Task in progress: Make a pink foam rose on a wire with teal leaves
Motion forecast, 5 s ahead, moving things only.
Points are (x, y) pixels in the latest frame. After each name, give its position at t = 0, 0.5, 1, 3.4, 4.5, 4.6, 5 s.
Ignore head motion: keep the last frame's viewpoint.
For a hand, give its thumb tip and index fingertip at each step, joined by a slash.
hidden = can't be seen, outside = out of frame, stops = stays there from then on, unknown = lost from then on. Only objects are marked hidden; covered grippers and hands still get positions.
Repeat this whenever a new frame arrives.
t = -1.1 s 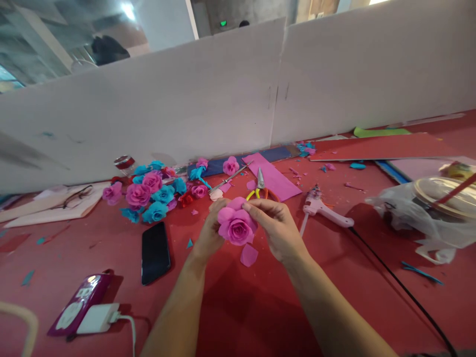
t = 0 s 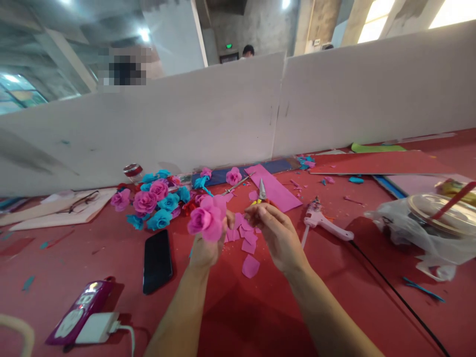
pink foam rose on wire: hidden (222, 202) (240, 209) (230, 214) (237, 218) stops
right hand: (260, 208)/(250, 212) (247, 217)/(247, 219) (250, 214)/(250, 220) (260, 240)/(253, 217) (255, 232)/(248, 227) (255, 234)/(248, 229) (254, 228)/(264, 204)

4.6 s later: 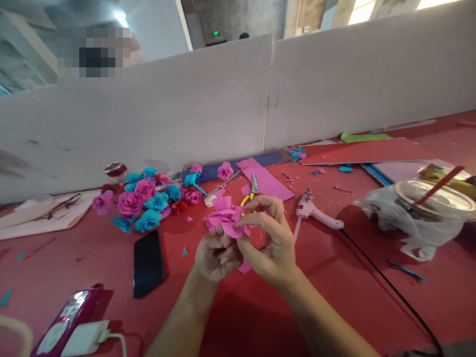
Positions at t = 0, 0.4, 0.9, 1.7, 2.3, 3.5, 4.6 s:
pink foam rose on wire: (225, 216) (228, 216) (221, 209) (220, 213) (229, 202) (227, 203) (220, 212)
left hand: (231, 239)/(224, 249) (236, 240)/(229, 252) (225, 235)/(217, 245) (226, 229)/(219, 251) (242, 228)/(239, 230) (226, 217)/(219, 215) (219, 222)/(205, 217)
right hand: (245, 231)/(236, 227) (244, 225)/(253, 199) (230, 225)/(236, 217) (228, 226)/(226, 228) (235, 217)/(240, 221) (233, 221)/(231, 225) (227, 232)/(225, 242)

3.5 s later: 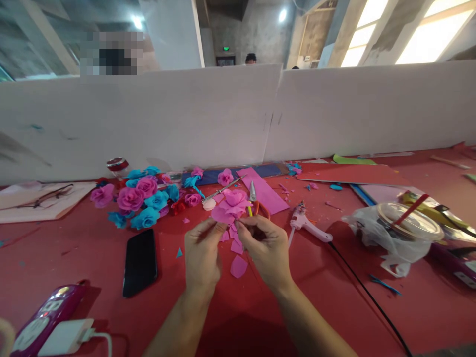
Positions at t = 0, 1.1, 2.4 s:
pink foam rose on wire: (232, 206) (225, 214) (225, 211)
left hand: (231, 219)/(224, 217) (224, 224)/(211, 218) (227, 222)/(225, 221)
right hand: (237, 224)/(235, 228) (230, 233)/(227, 243) (230, 232)/(227, 236)

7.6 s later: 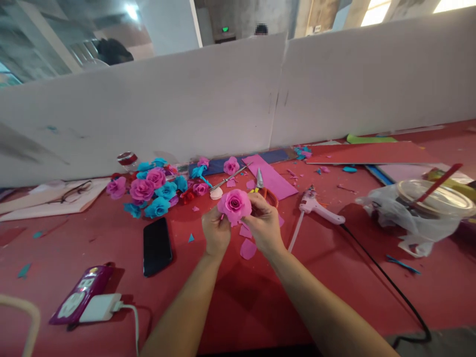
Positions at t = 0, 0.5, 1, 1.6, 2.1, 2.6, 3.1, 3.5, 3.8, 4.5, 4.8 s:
pink foam rose on wire: (234, 205) (235, 210) (232, 213) (240, 208) (235, 208) (213, 198) (198, 189) (215, 186) (233, 192) (224, 191) (188, 197)
left hand: (234, 209)/(239, 210) (234, 212)/(239, 210) (236, 214)/(235, 218) (234, 208)/(231, 202) (238, 207)/(233, 206) (230, 199)/(223, 197) (206, 196)/(207, 190) (222, 195)/(223, 197) (240, 203)/(238, 204) (235, 201)/(232, 206) (207, 194)/(201, 198)
right hand: (236, 210)/(238, 202) (238, 211)/(239, 211) (241, 210)/(241, 213) (243, 207)/(241, 208) (244, 206)/(241, 212) (240, 204)/(236, 201) (235, 210)/(230, 211) (239, 206)/(233, 208) (240, 199)/(243, 203) (244, 202)/(239, 198) (246, 202)/(241, 202)

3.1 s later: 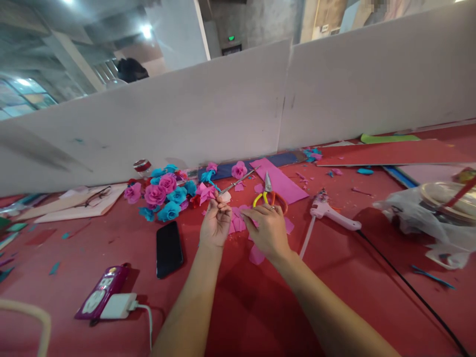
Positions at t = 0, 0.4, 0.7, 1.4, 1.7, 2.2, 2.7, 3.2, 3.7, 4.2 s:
pink foam rose on wire: (207, 193) (223, 191) (241, 196) (232, 196) (198, 202) (217, 204) (233, 206) (240, 209) (237, 210) hidden
left hand: (215, 200)/(215, 194) (230, 200)/(232, 201) (249, 208)/(247, 208) (243, 206)/(241, 210) (216, 199)/(210, 203) (220, 206)/(220, 204) (235, 211)/(235, 205) (242, 211)/(242, 206) (241, 213)/(238, 204) unknown
right hand: (243, 215)/(238, 215) (247, 210)/(242, 213) (248, 203)/(251, 207) (252, 207)/(247, 203) (254, 207)/(249, 207) (248, 208)/(242, 210) (250, 207)/(249, 208) (259, 199)/(255, 203) (252, 204)/(252, 206) (255, 203)/(255, 206)

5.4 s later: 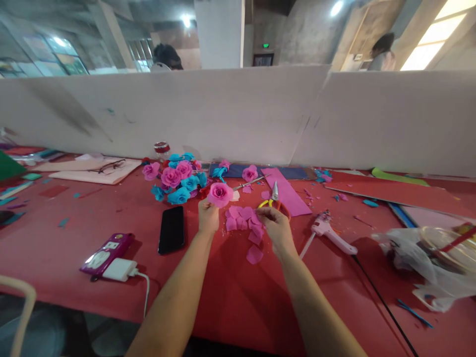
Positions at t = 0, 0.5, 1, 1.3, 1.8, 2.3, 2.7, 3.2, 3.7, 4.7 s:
pink foam rose on wire: (219, 194) (189, 180) (204, 189) (198, 185) (216, 185) (222, 186) (222, 189) (224, 192) (232, 195) (231, 195)
left hand: (222, 196)/(221, 200) (203, 188)/(200, 189) (216, 190)/(216, 190) (212, 188)/(211, 190) (219, 196)/(221, 194) (223, 196)/(226, 196) (223, 199)/(225, 199) (230, 206)/(230, 204) (237, 205)/(235, 206) (246, 210)/(243, 210)
right hand: (257, 215)/(257, 211) (256, 215)/(256, 212) (256, 214)/(255, 212) (255, 211)/(254, 210) (256, 211)/(251, 212) (276, 208)/(273, 205) (258, 219)/(254, 215) (256, 215)/(254, 214) (253, 214)/(251, 212) (247, 216)/(250, 208)

